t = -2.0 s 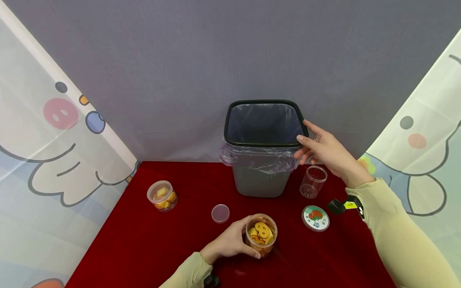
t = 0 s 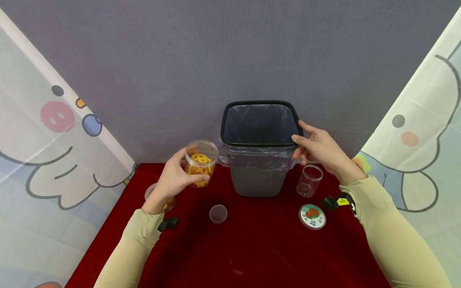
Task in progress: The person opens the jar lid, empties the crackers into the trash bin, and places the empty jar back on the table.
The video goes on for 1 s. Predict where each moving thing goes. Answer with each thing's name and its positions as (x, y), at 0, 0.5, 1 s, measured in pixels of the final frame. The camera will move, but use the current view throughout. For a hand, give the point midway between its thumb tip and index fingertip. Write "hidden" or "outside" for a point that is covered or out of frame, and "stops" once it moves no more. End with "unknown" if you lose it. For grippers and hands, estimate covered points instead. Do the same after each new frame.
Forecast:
clear plastic jar for smiley crackers: (201, 163) (193, 143) (196, 128)
left hand: (200, 162) (193, 141) (198, 125)

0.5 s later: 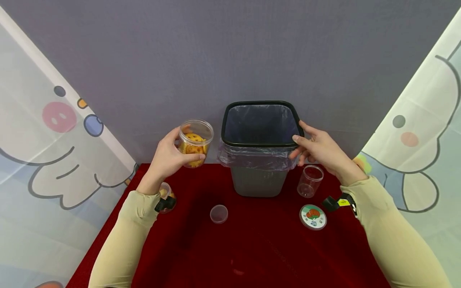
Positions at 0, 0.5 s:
clear plastic jar for smiley crackers: (194, 143) (197, 129)
left hand: (194, 141) (199, 125)

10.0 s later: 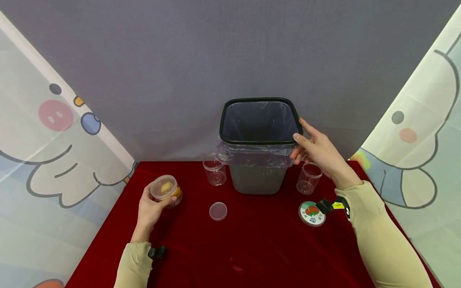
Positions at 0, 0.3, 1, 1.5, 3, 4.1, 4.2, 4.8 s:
clear plastic jar of square crackers: (167, 193) (175, 192) (207, 197) (230, 209) (255, 227) stops
large translucent jar lid: (164, 186) (172, 185) (205, 192) (229, 204) (255, 223) stops
left hand: (162, 192) (170, 191) (205, 198) (230, 212) (257, 232) stops
right hand: (301, 126) (300, 134) (300, 172) (283, 199) (254, 226) (251, 231) (251, 231) (248, 226)

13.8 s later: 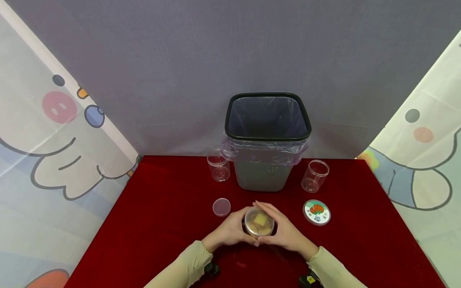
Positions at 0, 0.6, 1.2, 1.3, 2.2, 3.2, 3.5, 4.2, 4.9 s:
large translucent jar lid: (259, 221) (259, 221) (259, 221) (259, 221) (260, 221) (259, 221) (259, 221) (259, 221) (277, 209)
right hand: (257, 225) (264, 222) (258, 226) (258, 226) (264, 222) (259, 227) (260, 227) (262, 227) (280, 215)

